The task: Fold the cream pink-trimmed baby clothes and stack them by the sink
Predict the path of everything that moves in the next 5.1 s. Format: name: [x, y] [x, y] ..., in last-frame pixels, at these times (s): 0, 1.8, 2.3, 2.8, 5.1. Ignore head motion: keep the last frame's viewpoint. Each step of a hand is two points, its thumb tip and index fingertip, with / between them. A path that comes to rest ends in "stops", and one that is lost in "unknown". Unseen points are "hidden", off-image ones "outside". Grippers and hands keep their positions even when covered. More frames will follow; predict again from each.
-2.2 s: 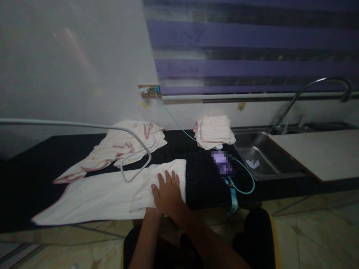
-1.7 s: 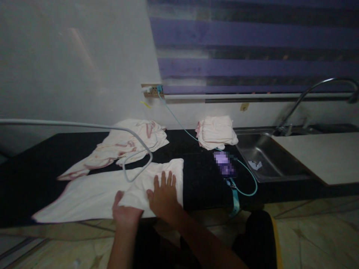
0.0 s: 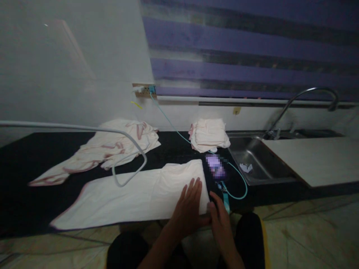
cream pink-trimmed baby pants: [143, 196] [150, 198] [147, 197] [147, 195] [177, 212]
right hand: [212, 202]/[210, 193] [152, 190]/[161, 172] [153, 194]/[160, 177] [148, 199]/[155, 182] [195, 233]/[190, 231]

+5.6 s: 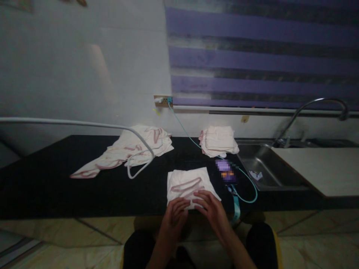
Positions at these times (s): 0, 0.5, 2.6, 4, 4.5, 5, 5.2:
cream pink-trimmed baby pants: [190, 187] [190, 185] [221, 140] [219, 137] [221, 134] stops
right hand: [209, 194]/[199, 195] [192, 218]/[184, 200] [221, 129]/[222, 129] [221, 128]/[222, 126] [191, 168]/[192, 161] stops

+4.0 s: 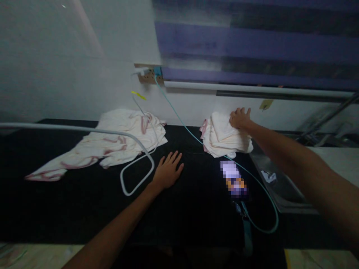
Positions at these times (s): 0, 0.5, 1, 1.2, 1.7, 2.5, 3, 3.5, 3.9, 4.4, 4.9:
cream pink-trimmed baby shirt: [121, 134] [121, 134] [121, 134] [121, 134] [121, 134] [100, 126] [122, 178] [142, 198] [148, 201] [152, 202] [151, 214]
left hand: [182, 165]/[182, 155] [180, 165]/[181, 155] [178, 166]/[179, 157] [173, 160]/[175, 156] unknown
right hand: [231, 117]/[233, 113] [187, 171]/[189, 161] [184, 171]/[190, 160] [184, 171]/[190, 160] [184, 170]/[188, 161] [185, 170]/[189, 160] [185, 170]/[190, 160] [187, 176]/[183, 178] [198, 228]/[197, 217] [211, 197]/[208, 193] [210, 212]/[203, 200]

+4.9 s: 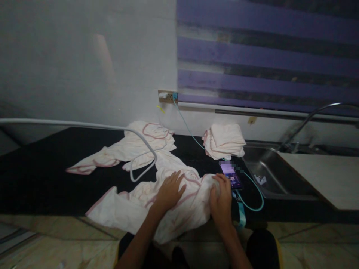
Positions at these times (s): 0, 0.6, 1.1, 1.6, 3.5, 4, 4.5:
cream pink-trimmed baby shirt: [165, 200] [176, 198] [178, 212] [181, 212] [185, 197] [182, 203] [181, 204]
left hand: [183, 185]/[185, 182] [173, 204]/[171, 191] [180, 196]/[178, 192] [167, 191]/[172, 180] unknown
right hand: [214, 186]/[209, 180] [192, 205]/[187, 203] [203, 201]/[211, 180] [218, 206]/[217, 200] [207, 158]/[205, 156] [200, 165]/[198, 162] [195, 165]/[195, 164]

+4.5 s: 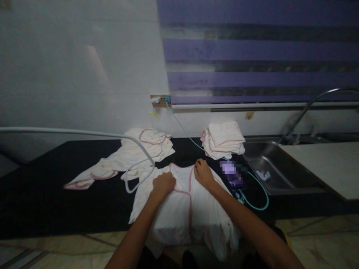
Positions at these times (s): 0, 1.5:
left hand: [172, 178]/[171, 180] [196, 178]/[196, 169]
right hand: [196, 168]/[195, 167] [212, 181]/[215, 170]

